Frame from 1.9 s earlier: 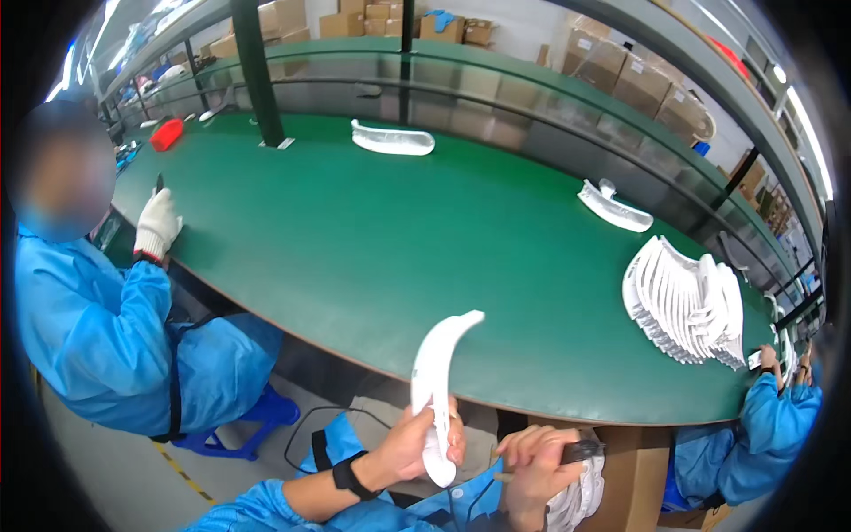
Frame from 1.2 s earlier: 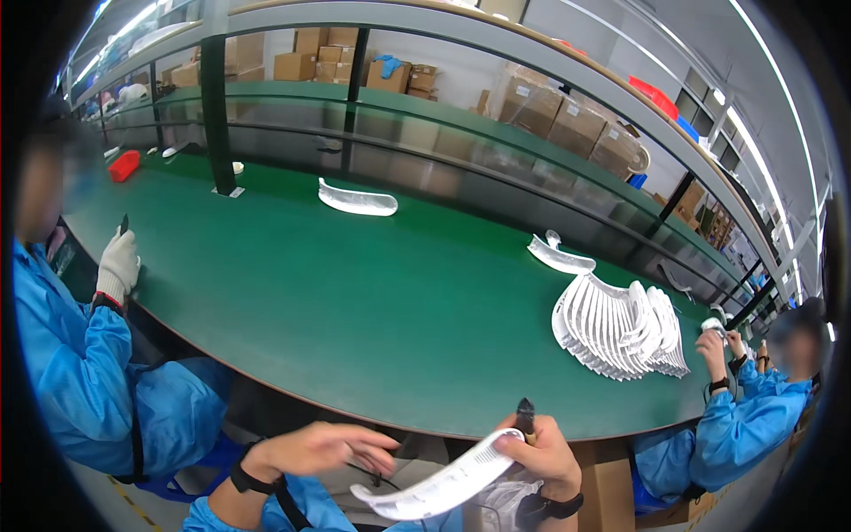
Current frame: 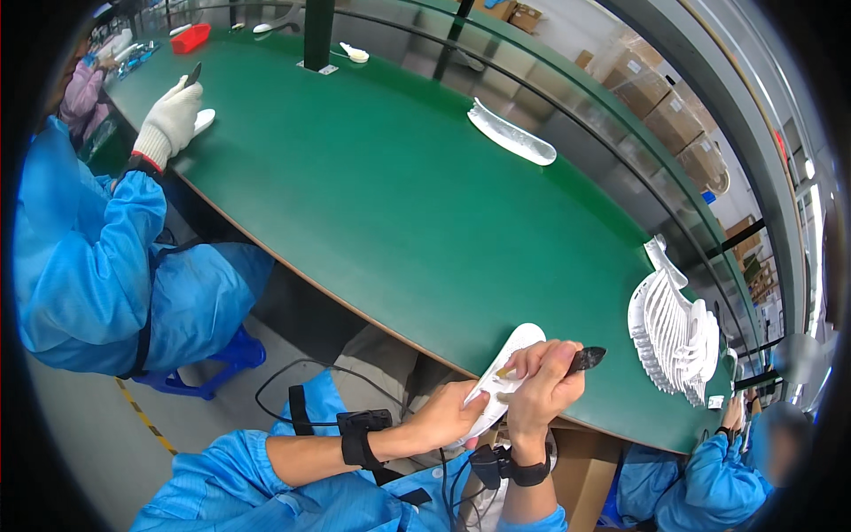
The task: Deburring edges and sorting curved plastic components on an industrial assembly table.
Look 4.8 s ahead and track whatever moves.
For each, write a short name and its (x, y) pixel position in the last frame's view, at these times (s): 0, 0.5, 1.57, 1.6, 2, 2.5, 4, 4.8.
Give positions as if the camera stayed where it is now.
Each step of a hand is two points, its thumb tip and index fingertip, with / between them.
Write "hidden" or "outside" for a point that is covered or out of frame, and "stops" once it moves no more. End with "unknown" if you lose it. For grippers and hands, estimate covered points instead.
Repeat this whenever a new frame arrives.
yellow-handled pliers: (564, 363) (542, 296) (577, 354) (565, 350) (584, 357) (605, 375) (555, 335) (570, 358)
left hand: (489, 394)/(491, 407) (492, 394)/(493, 405) (486, 395)/(488, 408) (485, 396)/(488, 409) (485, 391)/(484, 405) (487, 401)/(495, 399) (494, 405)/(500, 391) (494, 409)/(502, 402)
right hand: (569, 343)/(544, 363) (540, 273)/(529, 306) (576, 333)/(551, 353) (566, 329)/(544, 350) (589, 339)/(562, 357) (619, 357)/(585, 376) (548, 309)/(535, 335) (578, 334)/(553, 365)

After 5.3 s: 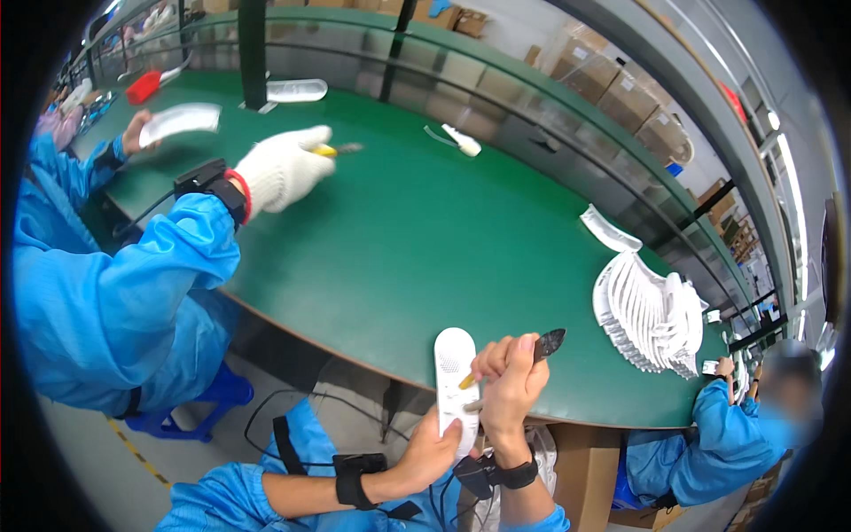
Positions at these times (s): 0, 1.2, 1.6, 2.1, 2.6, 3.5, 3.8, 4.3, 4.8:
yellow-handled pliers: (524, 355) (649, 230) (628, 241) (571, 200) (562, 261) (540, 259) (514, 259) (524, 277) (630, 402)
curved white plastic shell: (456, 388) (489, 268) (468, 226) (461, 215) (450, 207) (469, 205) (463, 201) (461, 195) (513, 223)
curved white plastic shell: (609, 233) (609, 233) (643, 256) (611, 207) (633, 237) (606, 240) (589, 269) stops
left hand: (462, 420)/(465, 404) (500, 278)/(500, 288) (469, 232)/(466, 249) (454, 225)/(464, 230) (444, 217)/(454, 222) (470, 202)/(488, 210) (462, 202)/(481, 208) (458, 198)/(477, 204) (518, 218)/(521, 224)
right hand: (530, 332)/(514, 365) (644, 239)/(650, 230) (624, 237)/(623, 233) (570, 208)/(569, 197) (569, 262)/(573, 250) (544, 264)/(544, 262) (515, 274)/(513, 270) (508, 289)/(509, 275) (630, 409)/(640, 383)

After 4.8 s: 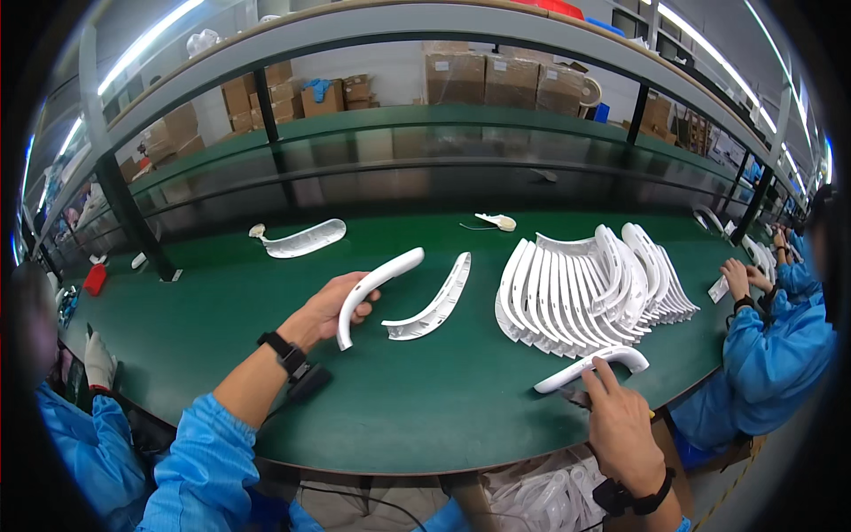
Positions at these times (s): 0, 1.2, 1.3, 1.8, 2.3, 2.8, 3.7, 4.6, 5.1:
yellow-handled pliers: (592, 402) (579, 398) (578, 395) (572, 401) (573, 401) (575, 402) (575, 401) (464, 455) (422, 402)
curved white plastic shell: (368, 283) (446, 286) (450, 287) (445, 275) (451, 278) (460, 272) (461, 262) (184, 261) (184, 261)
curved white plastic shell: (439, 305) (439, 305) (439, 305) (454, 307) (458, 284) (442, 308) (450, 306) (200, 235) (200, 235)
curved white plastic shell: (593, 363) (580, 377) (579, 378) (578, 376) (583, 376) (583, 378) (584, 377) (381, 461) (329, 477)
left hand: (368, 277)/(380, 280) (443, 280)/(440, 291) (446, 284)/(438, 289) (441, 299)/(429, 262) (456, 305)/(451, 270) (471, 303)/(446, 258) (460, 283)/(444, 268) (407, 438)/(422, 436) (361, 478)/(378, 482)
right hand: (598, 408)/(594, 375) (578, 406)/(580, 387) (579, 404)/(580, 387) (569, 411)/(572, 387) (572, 410)/(574, 387) (571, 411)/(574, 387) (569, 410)/(574, 387) (438, 467)/(415, 463) (415, 399)/(413, 398)

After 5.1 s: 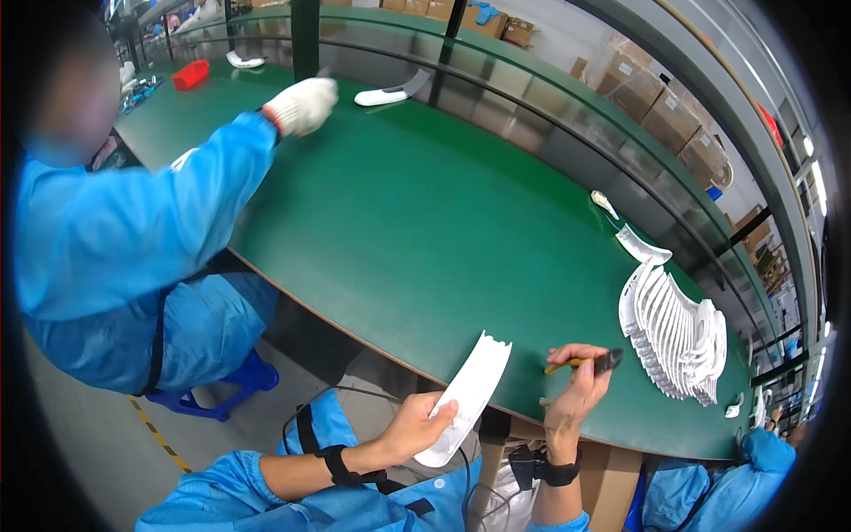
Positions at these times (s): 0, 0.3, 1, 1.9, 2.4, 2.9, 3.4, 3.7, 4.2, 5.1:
yellow-handled pliers: (592, 363) (578, 375) (524, 381) (516, 378) (510, 386) (518, 351) (505, 390) (490, 394) (491, 398) (530, 411)
curved white plastic shell: (465, 399) (467, 399) (467, 395) (469, 394) (468, 394) (461, 394) (465, 394) (463, 392) (466, 392) (476, 375)
right hand: (592, 359)/(580, 356) (573, 380)/(573, 366) (518, 354)/(497, 373) (520, 351)/(493, 371) (515, 359)/(489, 382) (526, 321)/(500, 345) (506, 364)/(489, 376) (491, 369)/(476, 381) (491, 375)/(478, 390) (545, 384)/(511, 399)

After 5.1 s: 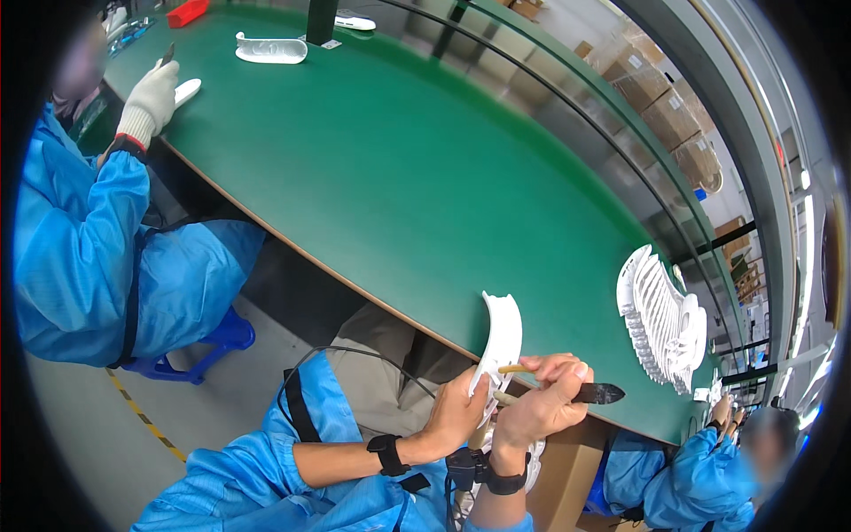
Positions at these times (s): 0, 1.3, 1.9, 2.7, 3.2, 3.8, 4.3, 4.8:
yellow-handled pliers: (572, 390) (582, 363) (572, 403) (563, 382) (528, 453) (499, 464) (525, 430) (582, 384)
curved white plastic shell: (500, 348) (497, 357) (497, 357) (498, 357) (490, 370) (531, 354) (521, 356) (511, 431)
left hand: (486, 375)/(491, 372) (484, 374)/(489, 371) (484, 377)/(485, 378) (486, 376)/(485, 380) (493, 372)/(501, 390) (527, 386)/(524, 336) (522, 381)/(528, 338) (497, 454)/(513, 433)
right hand: (588, 366)/(552, 378) (589, 331)/(558, 349) (574, 370)/(542, 380) (568, 358)/(540, 369) (504, 437)/(506, 439) (515, 426)/(506, 441) (512, 429)/(501, 434) (562, 388)/(571, 379)

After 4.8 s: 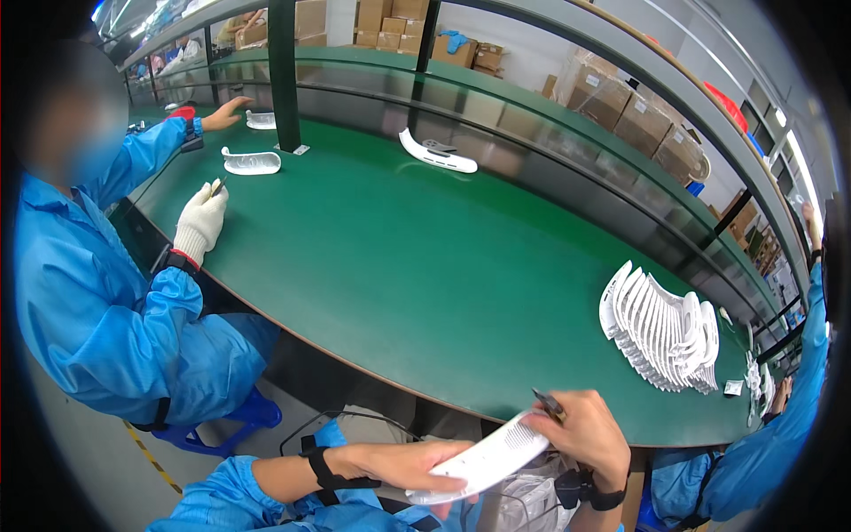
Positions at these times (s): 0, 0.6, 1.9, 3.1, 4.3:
yellow-handled pliers: (553, 410) (538, 419) (526, 368) (557, 395) (491, 358)
curved white plastic shell: (484, 463) (475, 405) (474, 408) (487, 405) (473, 409)
left hand: (467, 483)/(492, 466) (468, 419)/(475, 431) (467, 418)/(477, 430) (475, 430)/(479, 428) (469, 426)/(474, 417)
right hand: (530, 417)/(542, 408) (538, 397)/(518, 418) (522, 345)/(503, 370) (558, 371)/(534, 400) (476, 346)/(479, 373)

